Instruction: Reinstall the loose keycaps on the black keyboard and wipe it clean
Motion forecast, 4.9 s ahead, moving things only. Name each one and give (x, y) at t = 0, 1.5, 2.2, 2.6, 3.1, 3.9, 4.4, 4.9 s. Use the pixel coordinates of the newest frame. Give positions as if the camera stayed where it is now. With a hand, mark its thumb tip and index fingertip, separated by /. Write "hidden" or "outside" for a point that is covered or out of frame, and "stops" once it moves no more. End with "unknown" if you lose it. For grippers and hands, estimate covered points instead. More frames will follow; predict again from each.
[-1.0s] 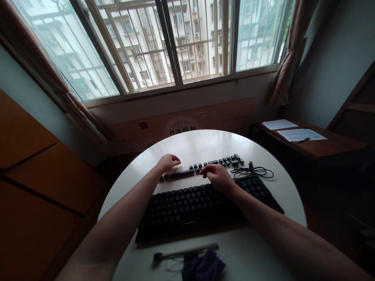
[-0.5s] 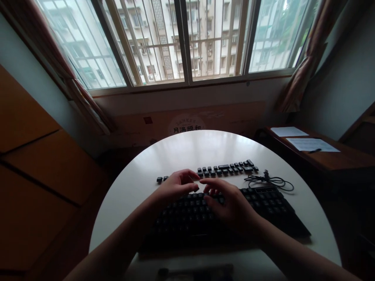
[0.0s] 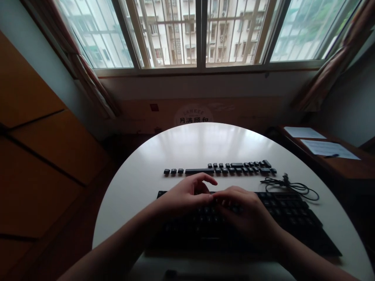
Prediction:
small black keycap: (210, 165) (210, 165) (210, 165) (210, 165) (210, 165) (205, 162) (218, 222) (216, 231)
left hand: (218, 200)/(217, 188) (202, 221)/(213, 187) (211, 234)/(219, 193) (211, 237)/(218, 193) (211, 237)/(217, 195) (210, 236)/(217, 194) (201, 226)/(212, 195) (209, 227)/(213, 191)
right hand: (218, 207)/(211, 200) (216, 237)/(211, 233) (218, 222)/(225, 224) (230, 190)/(228, 187) (215, 167)/(213, 168) (208, 161)/(206, 162) (222, 226)/(221, 224) (223, 233)/(220, 234)

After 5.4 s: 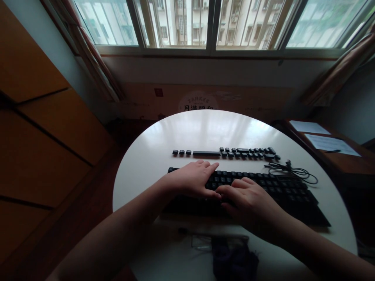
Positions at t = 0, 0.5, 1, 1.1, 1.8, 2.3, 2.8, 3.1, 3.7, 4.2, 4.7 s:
small black keycap: (221, 149) (221, 149) (221, 149) (221, 149) (221, 150) (222, 141) (232, 194) (229, 197) (228, 195) hidden hidden
right hand: (226, 200)/(218, 197) (236, 180)/(229, 173) (238, 164)/(232, 161) (235, 156)/(230, 153) (224, 149)/(220, 148) (226, 142)/(224, 143) (238, 201)/(233, 203) (236, 201)/(232, 198) (233, 201)/(227, 199) (236, 204)/(226, 188) (240, 175)/(238, 171)

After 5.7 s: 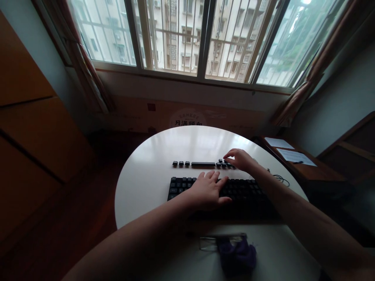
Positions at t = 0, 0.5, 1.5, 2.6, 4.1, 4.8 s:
small black keycap: (220, 161) (220, 161) (220, 160) (219, 160) (233, 201) (233, 201)
left hand: (233, 201)/(227, 177) (233, 200)/(227, 177) (232, 200)/(226, 178) (232, 200)/(226, 178) (223, 204)/(228, 179) (229, 202)/(228, 178)
right hand: (225, 159)/(223, 160) (226, 159)/(220, 160) (223, 157)/(220, 159) (218, 159)/(218, 164) (237, 206)/(233, 201) (238, 205)/(234, 204)

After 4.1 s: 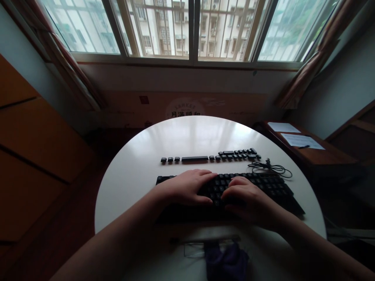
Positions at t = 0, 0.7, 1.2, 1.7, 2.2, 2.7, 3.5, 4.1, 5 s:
left hand: (212, 206)/(220, 175) (219, 203)/(219, 175) (228, 203)/(221, 174) stops
right hand: (228, 206)/(224, 201) (229, 205)/(224, 204) (231, 204)/(215, 183) (232, 205)/(216, 182) (229, 203)/(214, 183) (243, 186)/(230, 176) (228, 143)/(219, 144) (223, 151)/(217, 153) (221, 153)/(215, 155)

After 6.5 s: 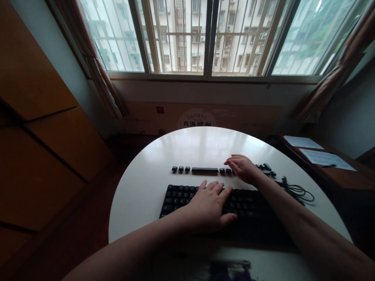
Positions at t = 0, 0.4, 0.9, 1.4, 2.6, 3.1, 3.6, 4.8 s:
small black keycap: (229, 164) (246, 150) (247, 213) (242, 217) (242, 219) hidden hidden hidden
left hand: (238, 218)/(232, 188) (239, 220)/(233, 188) (233, 208)/(231, 187) (229, 206)/(230, 185) (229, 212)/(239, 218) (224, 210)/(241, 221) (225, 212)/(240, 223) (222, 201)/(239, 208)
right hand: (227, 163)/(224, 166) (246, 155)/(246, 156) (254, 225)/(246, 220) (246, 223)/(240, 220) (247, 226)/(242, 227) (267, 197)/(261, 196) (254, 159)/(251, 159) (242, 157)/(238, 167)

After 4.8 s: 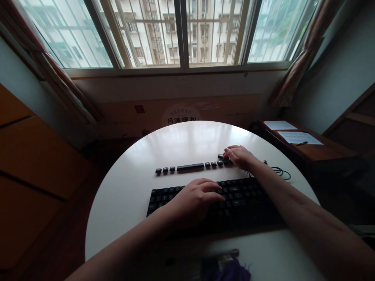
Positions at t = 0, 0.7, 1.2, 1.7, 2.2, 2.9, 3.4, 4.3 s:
long black shift keycap: (223, 156) (222, 148) (247, 196) (238, 210) (241, 212) (240, 211) hidden hidden
left hand: (208, 199)/(225, 202) (215, 204)/(225, 207) (217, 207)/(224, 209) (224, 213)/(231, 210) (228, 221)/(239, 211) (227, 220)/(235, 201) (235, 239)/(244, 212) (237, 243)/(244, 209)
right hand: (225, 150)/(223, 160) (225, 153)/(222, 154) (256, 199)/(246, 188) (248, 214)/(237, 213) (250, 213)/(245, 215) (269, 196)/(259, 195) (266, 172)/(257, 170) (235, 153)/(232, 152)

